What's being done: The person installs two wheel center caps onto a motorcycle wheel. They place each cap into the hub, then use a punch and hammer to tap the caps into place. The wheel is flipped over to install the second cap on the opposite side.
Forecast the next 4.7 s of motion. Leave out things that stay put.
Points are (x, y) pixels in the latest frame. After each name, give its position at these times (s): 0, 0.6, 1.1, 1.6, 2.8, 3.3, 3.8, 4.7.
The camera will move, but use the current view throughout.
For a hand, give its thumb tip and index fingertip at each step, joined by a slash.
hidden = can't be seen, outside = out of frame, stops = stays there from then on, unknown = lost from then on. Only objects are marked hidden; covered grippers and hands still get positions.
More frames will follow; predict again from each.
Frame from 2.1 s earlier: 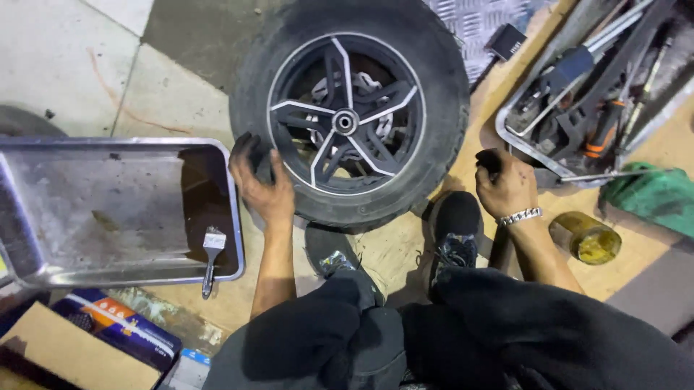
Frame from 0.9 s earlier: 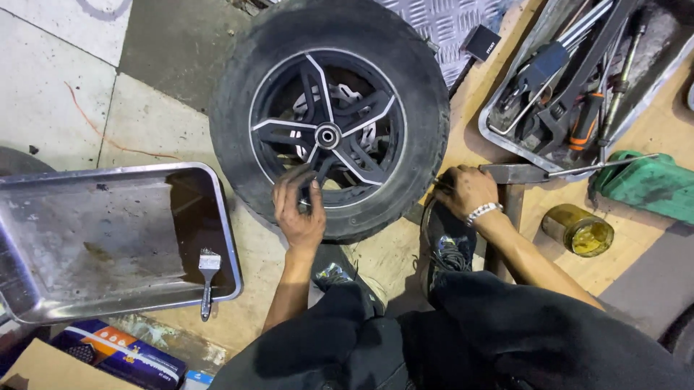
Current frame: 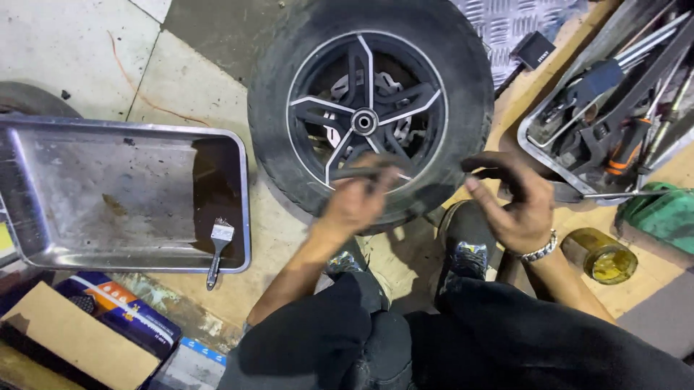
motorcycle wheel with tire and brake disc: (369, 110) (369, 110) (369, 110) (369, 110) (369, 110) (373, 115) (382, 117) (382, 110)
steel punch rod: (363, 173) (357, 134) (356, 124) hidden hidden hidden hidden hidden
left hand: (405, 178)/(403, 175) (365, 132)/(364, 113) (362, 125)/(360, 108) (367, 136)/(356, 134) (374, 140)/(359, 141) (238, 114)/(266, 119) (220, 129)/(238, 118) (239, 126)/(227, 121)
right hand: (458, 179)/(465, 161) (528, 223)/(574, 224) (450, 179)/(479, 121) (329, 99)/(355, 136) (331, 136)/(362, 167) (495, 52)/(502, 77) (595, 34)/(571, 64) (542, 77)/(551, 77)

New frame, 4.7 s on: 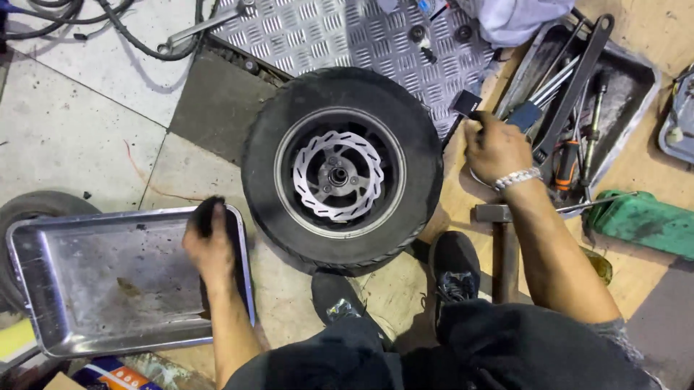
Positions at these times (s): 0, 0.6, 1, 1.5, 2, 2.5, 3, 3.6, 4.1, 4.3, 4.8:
small black, white and blue box: (466, 103) (466, 103) (466, 103) (466, 103) (466, 103) (466, 103) (466, 103) (466, 103) (466, 103) (465, 114) (459, 153)
short metal spacer sleeve: (425, 47) (425, 47) (425, 47) (416, 78) (336, 180) hidden hidden hidden hidden hidden hidden
left hand: (225, 202)/(216, 199) (273, 111)/(250, 120) (428, 100)/(430, 102) (426, 89)/(418, 74) (338, 185)/(335, 172) (337, 193)/(331, 176) (349, 196)/(337, 179) (351, 186)/(336, 164) (437, 109)/(464, 85) (455, 108)/(468, 99) (464, 173)/(469, 143)
right hand: (456, 129)/(466, 127) (409, 171)/(431, 172) (415, 177)/(437, 174) (414, 178)/(435, 165) (408, 176)/(432, 176) (405, 177)/(431, 178) (408, 179)/(433, 180) (407, 176)/(430, 177) (413, 183)/(436, 175) (420, 182)/(446, 168) (468, 160)/(459, 144)

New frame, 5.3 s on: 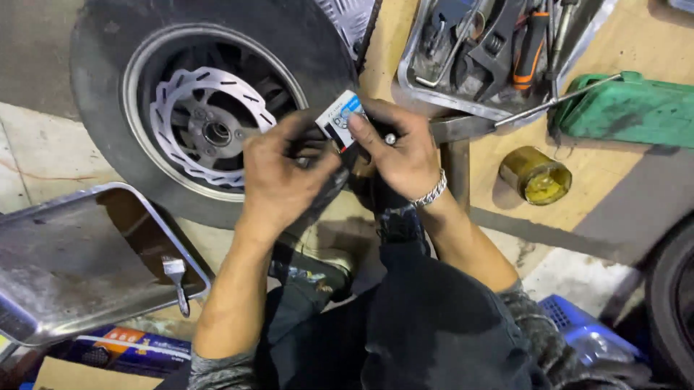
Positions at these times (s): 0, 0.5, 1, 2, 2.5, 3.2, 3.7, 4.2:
steel punch rod: (388, 142) (417, 128) (441, 124) (400, 115) (416, 98) (408, 110) (429, 96) (414, 103)
small black, white and blue box: (342, 120) (388, 92) (393, 91) hidden hidden hidden hidden hidden
small bluish plastic wrapper: hidden hidden hidden (349, 82) (362, 82) (366, 109) (376, 87) (365, 108)
left hand: (347, 145)/(332, 127) (381, 111)/(373, 71) (384, 110)/(372, 88) (345, 93)/(326, 69) (350, 91)/(339, 86) (368, 97)/(361, 86) (376, 86)/(368, 77) (361, 103)/(352, 88)
right hand: (359, 111)/(355, 117) (403, 82)/(392, 77) (408, 108)/(405, 57) (363, 90)/(360, 70) (381, 71)/(382, 67) (366, 90)/(364, 85) (372, 65)/(371, 66) (367, 85)/(361, 82)

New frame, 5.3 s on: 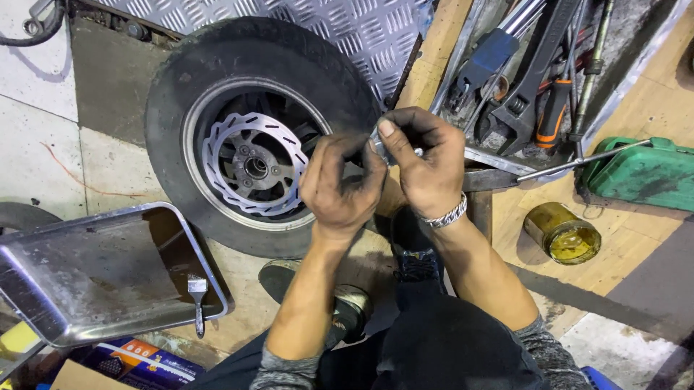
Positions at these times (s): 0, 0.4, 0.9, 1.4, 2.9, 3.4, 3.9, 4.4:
steel punch rod: (415, 155) (432, 147) (427, 163) (423, 176) hidden (351, 206) (259, 256) (268, 255)
hammer with wooden handle: (479, 204) (479, 204) (479, 204) (479, 204) (479, 204) (479, 204) (473, 216) (281, 260)
small bluish plastic wrapper: (378, 145) (387, 144) (327, 117) (384, 130) hidden hidden hidden hidden
round metal bearing cap: hidden hidden hidden (404, 126) (255, 167) stops
left hand: (371, 139)/(370, 142) (397, 143)/(379, 133) (327, 113)/(318, 109) (374, 116)/(368, 113) (261, 171)/(243, 169) (355, 226)/(350, 227) (274, 265)/(266, 265) (278, 260)/(274, 257)
right hand: (380, 120)/(374, 124) (404, 101)/(402, 106) (371, 170)/(379, 170) (418, 122)/(413, 117) (335, 156)/(340, 157) (386, 183)/(384, 153) (468, 229)/(496, 212) (335, 251)/(334, 233)

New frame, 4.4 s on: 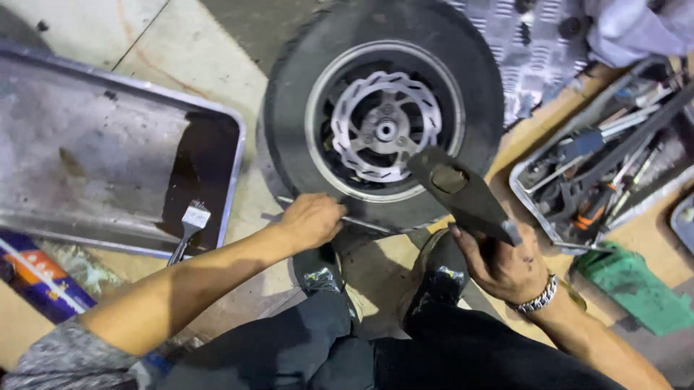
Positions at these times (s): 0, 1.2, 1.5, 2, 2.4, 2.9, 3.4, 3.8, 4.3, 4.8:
steel punch rod: (334, 216) (338, 211) (340, 212) (342, 213) (340, 212) (355, 211) (348, 205) (345, 207) (325, 208) (328, 207)
hammer with wooden handle: (475, 214) (429, 148) (449, 151) (442, 149) (417, 136) (445, 142) (422, 159) (414, 161) (411, 162) (408, 159)
left hand: (345, 224)/(337, 220) (349, 220)/(343, 215) (349, 221)/(345, 217) (350, 219)/(348, 215) (352, 221)/(348, 216) (366, 210)/(366, 202) (364, 208)/(360, 196) (359, 209)/(354, 199) (341, 207)/(333, 203) (342, 207)/(337, 202)
right hand: (465, 232)/(478, 216) (428, 169)/(443, 152) (442, 180)/(453, 160) (438, 169)/(447, 153) (413, 161)/(426, 130) (421, 158)/(444, 140) (409, 178)/(423, 139) (401, 181)/(420, 162) (402, 183)/(415, 176) (396, 183)/(414, 160)

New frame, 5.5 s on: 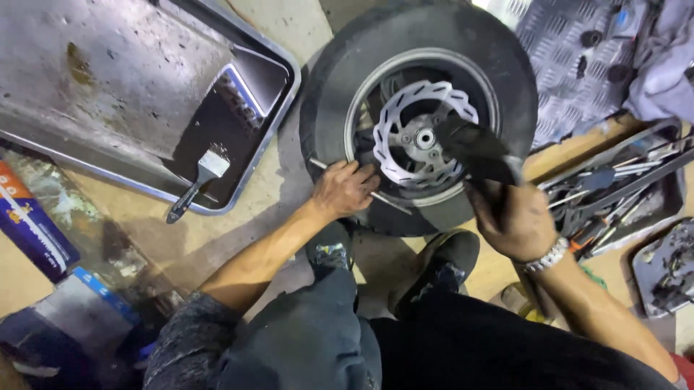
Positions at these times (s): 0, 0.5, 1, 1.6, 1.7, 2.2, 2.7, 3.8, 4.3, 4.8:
steel punch rod: (359, 187) (363, 192) (362, 189) (408, 135) (417, 138) (427, 143) (431, 146) (417, 129) (419, 147) (426, 154)
hammer with wooden handle: (486, 173) (470, 174) (467, 182) (499, 226) (493, 225) (490, 227) stops
left hand: (377, 191)/(377, 182) (376, 191)/(377, 183) (373, 195)/(372, 184) (435, 144)/(433, 137) (442, 141)/(444, 134) (445, 146)/(446, 136) (439, 146)/(446, 133) (437, 138)/(443, 135) (446, 147)/(447, 136) (437, 151)/(443, 130)
right hand: (482, 197)/(493, 169) (461, 192)/(477, 180) (461, 203)/(483, 185) (483, 234)/(505, 217) (482, 237)/(500, 226) (479, 238)/(493, 241) (478, 239)/(494, 231) stops

